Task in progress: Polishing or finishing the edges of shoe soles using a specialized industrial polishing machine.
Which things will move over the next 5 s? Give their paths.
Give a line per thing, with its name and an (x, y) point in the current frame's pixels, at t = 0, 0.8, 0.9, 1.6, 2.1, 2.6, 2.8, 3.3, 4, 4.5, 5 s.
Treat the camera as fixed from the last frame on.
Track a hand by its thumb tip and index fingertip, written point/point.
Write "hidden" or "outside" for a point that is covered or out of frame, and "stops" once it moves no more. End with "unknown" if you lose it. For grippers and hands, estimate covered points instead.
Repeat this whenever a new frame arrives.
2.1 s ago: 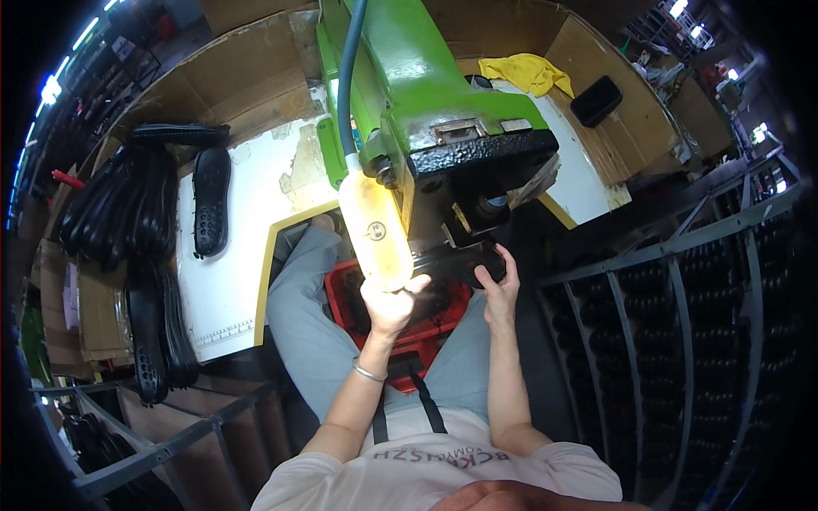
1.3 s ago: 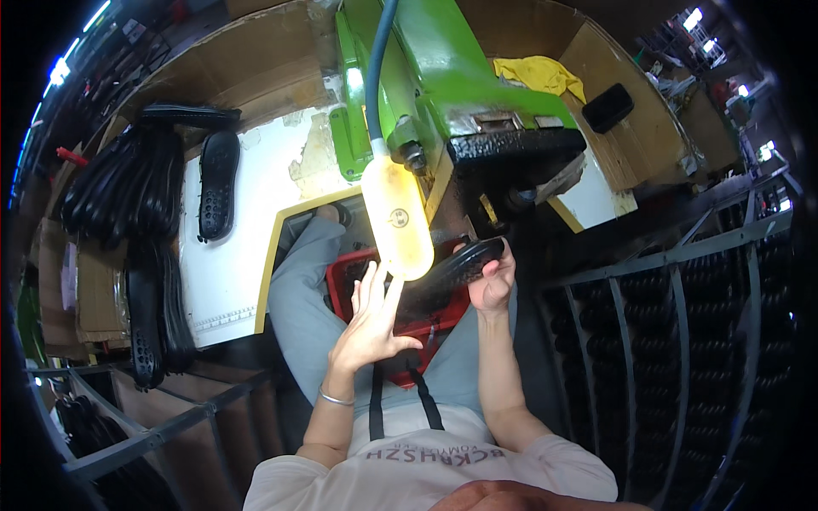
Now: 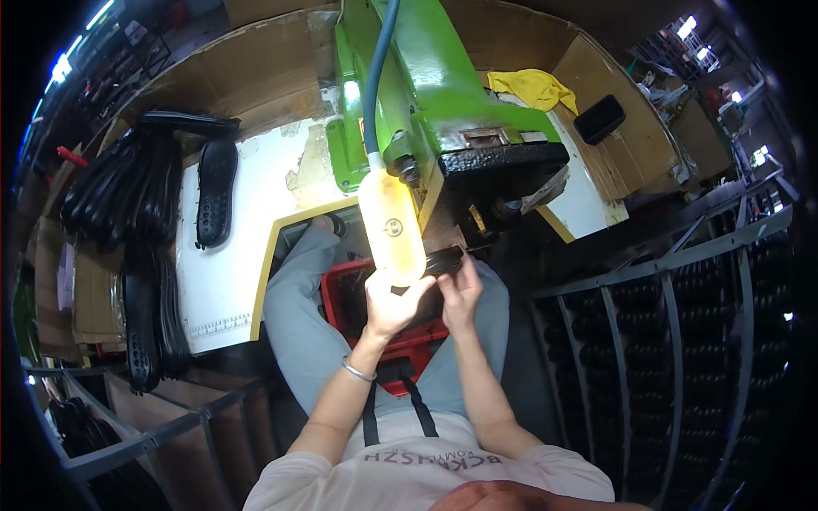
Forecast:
black rubber shoe sole: (431, 266) (457, 267) (450, 266) (375, 282) (427, 276) (461, 269) (425, 270) (469, 219) hidden hidden hidden
black rubber shoe sole: (215, 192) (215, 192) (215, 192) (215, 192) (215, 192) (215, 192) (215, 192) (215, 192) (243, 244) (434, 276) (406, 269)
left hand: (433, 281)/(422, 264) (423, 281)/(401, 256) (409, 284)/(388, 257) (324, 312)/(311, 304) (425, 287)/(401, 265) (409, 295)/(380, 264) (344, 304)/(321, 276) (325, 276)/(311, 245) (253, 304)/(232, 297) (390, 321)/(376, 289) (354, 304)/(336, 276)
right hand: (433, 279)/(455, 246) (496, 263)/(515, 250) (494, 259)/(518, 244) (417, 280)/(455, 250) (428, 278)/(441, 252) (516, 261)/(549, 249) (469, 268)/(509, 244) (479, 248)/(495, 209) (467, 166)/(474, 149) (492, 258)/(515, 220) (458, 255)/(503, 222)

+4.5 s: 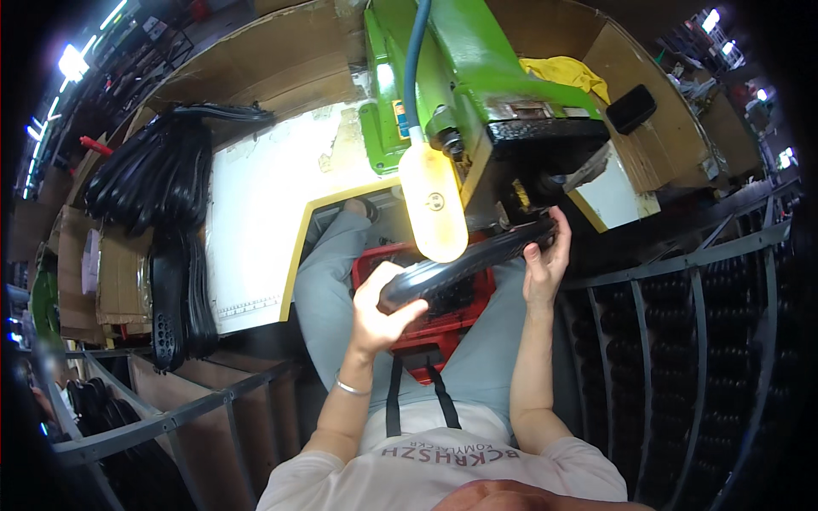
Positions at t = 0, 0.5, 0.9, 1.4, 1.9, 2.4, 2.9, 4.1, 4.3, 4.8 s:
black rubber shoe sole: (468, 261) (440, 253) (418, 257) (458, 252) (502, 247) (482, 253) (472, 247) (455, 253) (413, 264) (428, 258)
left hand: (422, 304)/(409, 273) (386, 286)/(369, 258) (379, 280)/(370, 263) (454, 268)/(441, 250) (483, 258)/(469, 239) (466, 263)/(454, 246) (409, 269)/(391, 252) (408, 271)/(370, 267) (370, 287)/(338, 280) (440, 264)/(429, 244)
right hand: (526, 244)/(549, 208) (492, 241)/(538, 209) (447, 255)/(487, 232) (464, 261)/(471, 243) (534, 249)/(556, 239) (512, 254)/(532, 242) (530, 247)/(567, 217) (514, 254)/(550, 226) (471, 262)/(505, 230) (450, 264)/(475, 235)

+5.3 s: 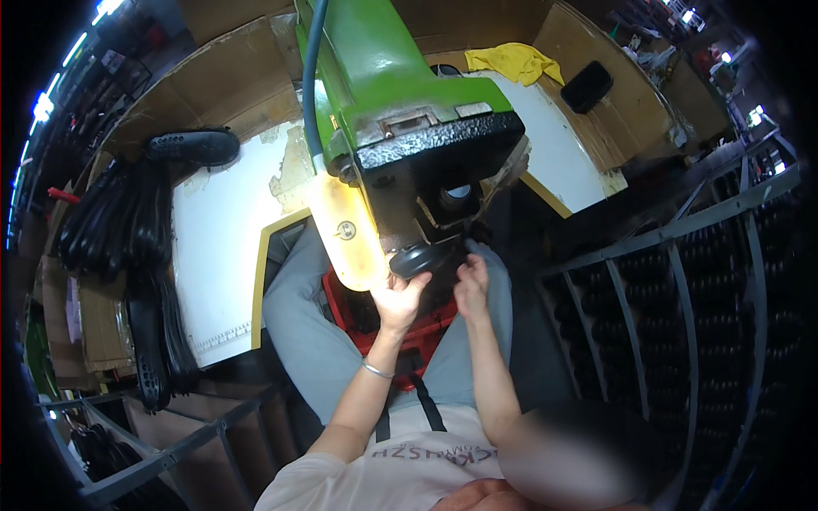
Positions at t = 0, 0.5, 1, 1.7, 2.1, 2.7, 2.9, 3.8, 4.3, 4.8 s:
black rubber shoe sole: (428, 255) (422, 264) (429, 266) (454, 262) (402, 263) (427, 256) (428, 256) (362, 295) (429, 270) (473, 235)
left hand: (428, 274)/(406, 253) (422, 278)/(399, 259) (423, 285)/(398, 261) (415, 286)/(392, 263) (338, 300)/(322, 277) (429, 275)/(396, 250) (425, 276)/(390, 248) (350, 319)/(328, 298) (393, 301)/(368, 289) (429, 271)/(381, 244)
right hand: (457, 267)/(463, 254) (425, 281)/(424, 272) (451, 273)/(454, 259) (490, 259)/(510, 242) (458, 258)/(481, 229) (435, 262)/(426, 243) (448, 260)/(450, 245) (397, 309)/(411, 261) (530, 269)/(525, 230) (567, 227)/(550, 201)

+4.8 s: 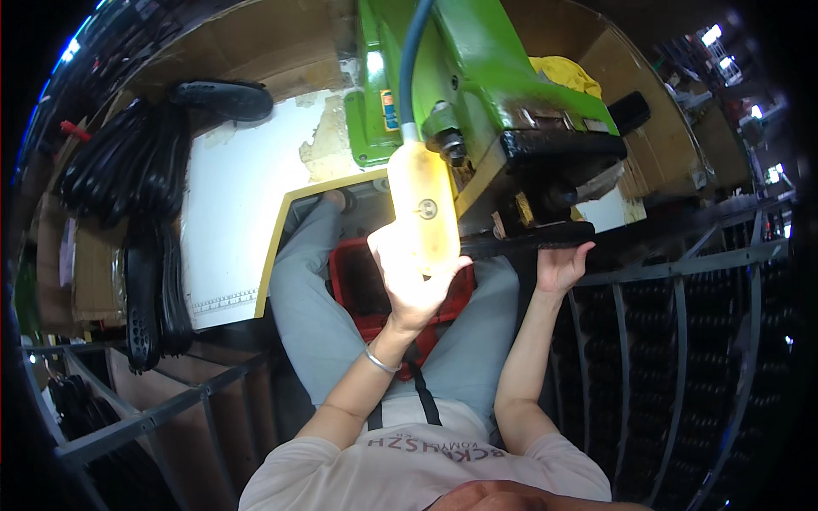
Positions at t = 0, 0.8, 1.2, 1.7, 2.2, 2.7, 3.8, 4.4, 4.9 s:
black rubber shoe sole: (511, 239) (547, 124) (550, 128) hidden hidden hidden hidden hidden hidden
black rubber shoe sole: (221, 100) (232, 96) (292, 144) (454, 283) (463, 252) (453, 253) (446, 253) (485, 244) (395, 257)
left hand: (461, 266)/(422, 230) (274, 120)/(260, 116) (284, 264)/(273, 249) (395, 330)/(374, 297) (433, 274)/(417, 256) (403, 276)/(386, 257) (446, 265)/(426, 247) (430, 275)/(407, 245) (326, 295)/(307, 277)
right hand: (595, 249)/(584, 220) (551, 178)/(550, 166) (539, 196)/(542, 180) (483, 274)/(508, 236) (507, 245)/(545, 210) (476, 249)/(520, 210) (451, 258)/(460, 236) (541, 241)/(570, 227) (461, 249)/(491, 224)

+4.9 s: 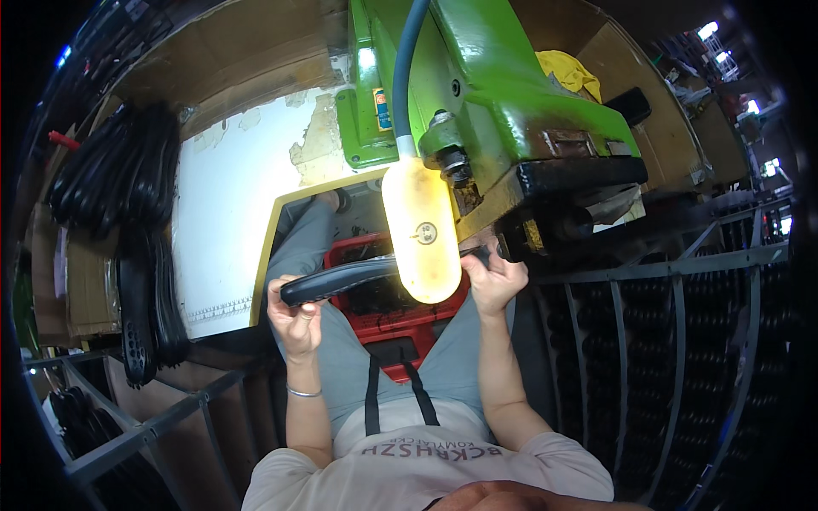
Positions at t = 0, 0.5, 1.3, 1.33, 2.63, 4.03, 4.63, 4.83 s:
black rubber shoe sole: (383, 271) (421, 264) (467, 251) (463, 251) (374, 264) (420, 286) (403, 264) (415, 258)
left hand: (316, 306)/(296, 288) (419, 264)/(400, 248) (445, 264)/(425, 248) (445, 265)/(425, 249) (297, 287)/(292, 277) (389, 295)/(374, 279) (420, 280)/(408, 253) (405, 280)/(391, 258)
right hand: (453, 252)/(483, 226) (431, 255)/(463, 231) (498, 256)/(517, 238) (496, 256)/(513, 237) (426, 270)/(470, 233) (447, 292)/(462, 271) (464, 268)/(491, 231) (452, 269)/(480, 232)

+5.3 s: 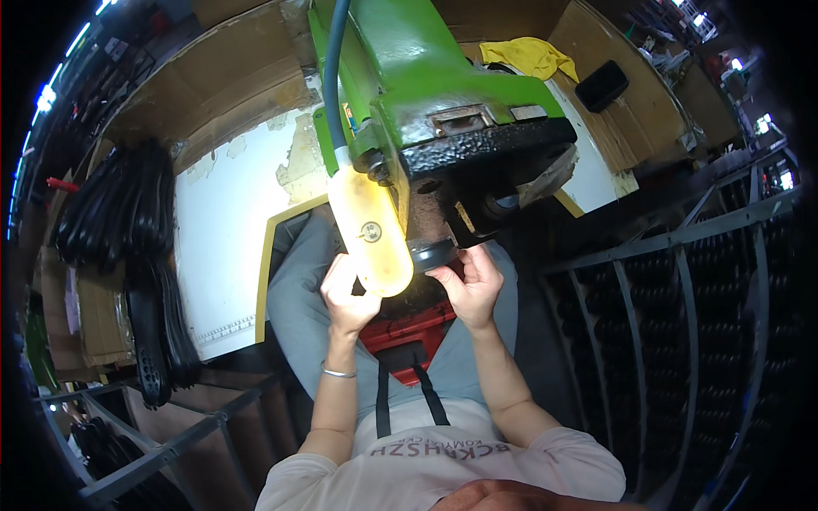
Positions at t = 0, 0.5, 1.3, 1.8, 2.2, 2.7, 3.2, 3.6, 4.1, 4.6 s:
black rubber shoe sole: (406, 259) (391, 268) (415, 265) (458, 292) (486, 94) hidden hidden hidden hidden hidden
black rubber shoe sole: (147, 337) (147, 337) (147, 337) (147, 337) (147, 337) (147, 337) (141, 355) (326, 317) (455, 248) (370, 273)
left hand: (379, 274)/(373, 267) (404, 276)/(388, 258) (396, 274)/(386, 258) (400, 291)/(394, 272) (265, 299)/(262, 296) (171, 357)/(147, 354) (161, 382)/(150, 384) (285, 357)/(269, 338) (410, 291)/(383, 263) (340, 301)/(314, 274)
right hand: (427, 270)/(453, 231) (443, 260)/(462, 222) (433, 265)/(451, 236) (493, 315)/(508, 295) (492, 154)/(498, 142) (445, 173)/(445, 161) (453, 237)/(452, 231) (418, 291)/(424, 236) (500, 247)/(541, 199) (422, 263)/(462, 215)

